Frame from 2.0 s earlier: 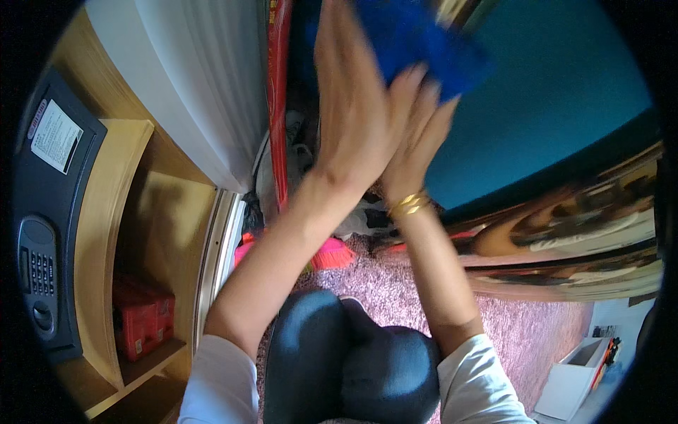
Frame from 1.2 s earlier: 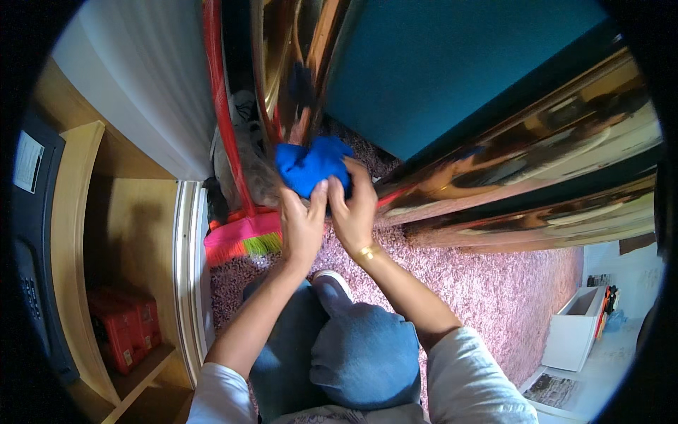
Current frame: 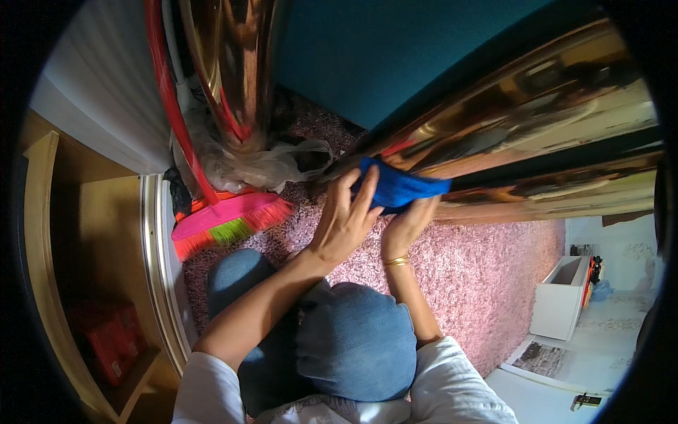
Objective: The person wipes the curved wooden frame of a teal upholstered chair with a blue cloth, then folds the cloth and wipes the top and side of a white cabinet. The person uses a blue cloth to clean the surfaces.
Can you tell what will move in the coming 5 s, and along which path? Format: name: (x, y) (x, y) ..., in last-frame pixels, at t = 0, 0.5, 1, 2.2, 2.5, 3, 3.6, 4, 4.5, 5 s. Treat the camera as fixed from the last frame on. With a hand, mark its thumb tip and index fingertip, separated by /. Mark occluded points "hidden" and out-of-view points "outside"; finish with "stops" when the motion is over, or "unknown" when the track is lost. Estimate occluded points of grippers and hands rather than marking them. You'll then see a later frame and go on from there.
blue cleaning cloth: (398, 185) (485, 179) (500, 173) (594, 197) (529, 191) (561, 206) (546, 205) (582, 193) (563, 213) (648, 185)
left hand: (375, 212)/(371, 168) (450, 202)/(468, 188) (472, 187)/(491, 181) (625, 155)/(609, 113) (529, 167)/(523, 137) (559, 204)/(577, 174) (535, 207)/(566, 206) (580, 214)/(602, 197) (554, 218)/(571, 226) (656, 180)/(660, 173)
right hand: (424, 192)/(430, 175) (474, 164)/(470, 145) (522, 136)/(501, 120) (608, 190)/(624, 194) (513, 208)/(522, 204) (550, 220)/(561, 217) (541, 209)/(550, 206) (567, 190)/(577, 182) (556, 216)/(566, 212) (637, 188)/(645, 187)

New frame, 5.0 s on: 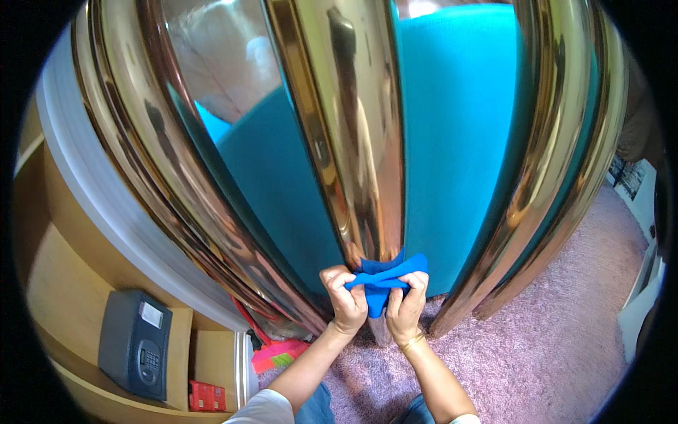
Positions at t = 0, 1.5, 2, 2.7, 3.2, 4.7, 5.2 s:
blue cleaning cloth: (383, 280) outside (122, 58) (132, 60) hidden hidden outside
left hand: (362, 280)/(351, 277) outside (114, 57)/(109, 55) (116, 67)/(116, 68) unknown
right hand: (395, 284)/(402, 276) outside (142, 54)/(145, 34) (137, 80)/(137, 42) outside unknown

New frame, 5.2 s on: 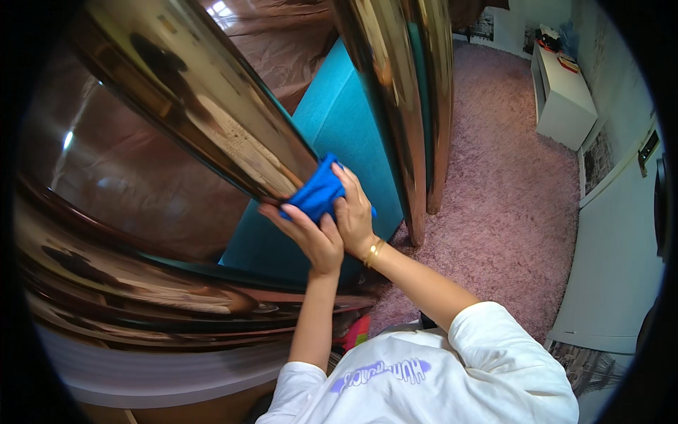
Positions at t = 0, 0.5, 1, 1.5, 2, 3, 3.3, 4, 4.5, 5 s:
blue cleaning cloth: (318, 194) (267, 131) (376, 201) (407, 143) (387, 112) (405, 110) (385, 35) (402, 80) (409, 130) (402, 126)
left hand: (328, 214)/(281, 203) (291, 168)/(229, 149) (381, 227)/(358, 212) (382, 160)/(378, 157) (386, 115)/(349, 111) (437, 129)/(388, 105) (421, 72)/(354, 47) (425, 128)/(373, 105) (437, 157)/(393, 131) (398, 112)/(353, 101)
right hand: (338, 196)/(336, 167) (290, 111)/(278, 89) (388, 195)/(383, 183) (421, 149)/(419, 126) (394, 131)/(395, 106) (410, 122)/(424, 92) (393, 34)/(396, 10) (407, 74)/(407, 54) (405, 128)/(419, 108) (408, 113)/(405, 105)

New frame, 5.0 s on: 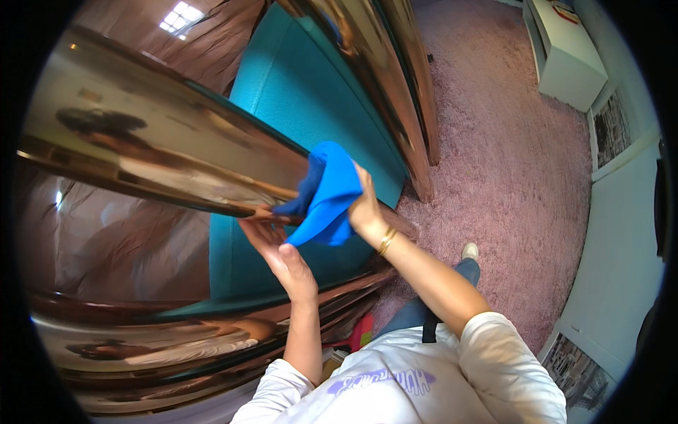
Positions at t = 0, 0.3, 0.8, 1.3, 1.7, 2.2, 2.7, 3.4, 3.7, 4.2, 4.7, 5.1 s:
blue cleaning cloth: (331, 196) (260, 84) (351, 181) (295, 217) (351, 242) (275, 250) (249, 227) (300, 251) (321, 260) (317, 233) (344, 212) (332, 222)
left hand: (284, 249)/(241, 212) (291, 224)/(243, 197) (277, 228)/(239, 204) (258, 227)/(257, 199) (376, 272)/(316, 238) (285, 265)/(266, 256) (258, 253)/(246, 253) (280, 255)/(278, 249) (315, 272)/(318, 251) (307, 251)/(287, 245) (331, 241)/(324, 236) (316, 247)/(312, 241)
right hand: (335, 175)/(334, 157) (221, 113)/(219, 113) (325, 187)/(313, 172) (279, 217)/(296, 139) (344, 223)/(361, 189) (281, 253)/(272, 227) (246, 241)/(230, 232) (303, 256)/(300, 240) (327, 271)/(324, 253) (340, 219)/(328, 207) (331, 226)/(352, 183) (318, 237)/(333, 186)

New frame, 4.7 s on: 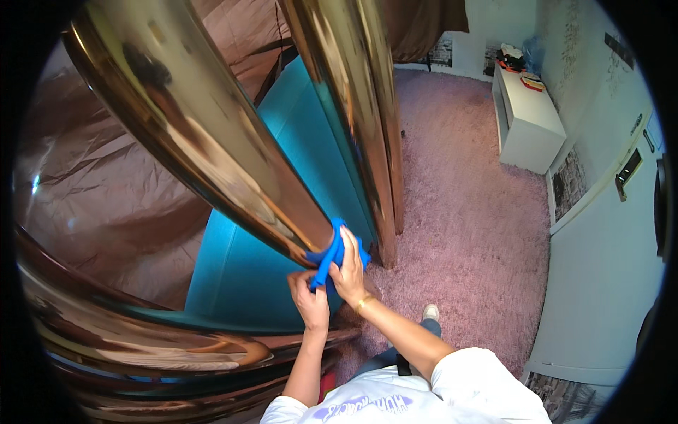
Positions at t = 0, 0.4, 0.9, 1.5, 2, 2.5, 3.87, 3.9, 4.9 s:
blue cleaning cloth: (335, 252) (327, 258) (386, 259) (378, 181) (361, 136) (357, 110) (366, 151) (367, 157) (377, 168)
left hand: (320, 278)/(314, 273) (308, 280)/(304, 276) (378, 261)/(373, 260) (351, 185)/(338, 177) (329, 145)/(326, 139) (370, 112)/(314, 115) (382, 146)/(330, 158) (384, 155)/(334, 167) (371, 162)/(341, 175)
right hand: (325, 262)/(344, 228) (314, 269)/(334, 224) (395, 243)/(401, 233) (404, 172)/(401, 164) (382, 145)/(381, 122) (375, 140)/(365, 115) (383, 167)/(378, 141) (385, 174)/(380, 149) (378, 168)/(388, 156)

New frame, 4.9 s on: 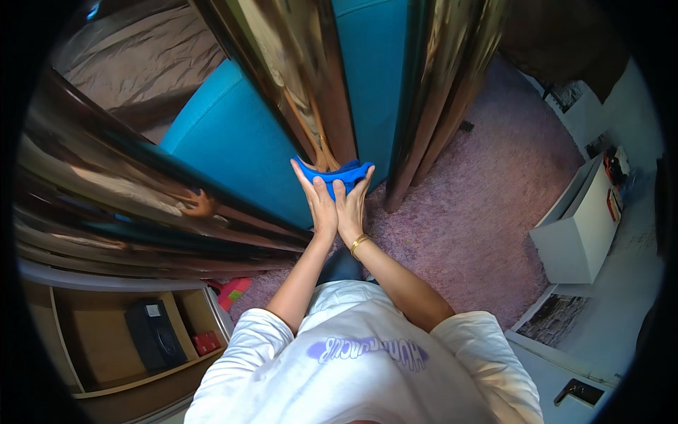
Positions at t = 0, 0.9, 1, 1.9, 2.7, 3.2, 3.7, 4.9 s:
blue cleaning cloth: (334, 178) (306, 122) (301, 113) (368, 231) (376, 225) (321, 43) (337, 100) (282, 58)
left hand: (317, 175)/(290, 160) (307, 159)/(256, 112) (302, 149)/(250, 106) (354, 206)/(381, 206) (366, 206)/(379, 187) (232, 113)/(234, 85) (220, 117)/(219, 92) (225, 153)/(222, 149)
right hand: (332, 180)/(374, 166) (302, 136)/(356, 86) (298, 123)/(350, 72) (342, 269)/(349, 239) (386, 220)/(382, 200) outside/(288, 25) (325, 57)/(315, 91) (273, 81)/(261, 68)

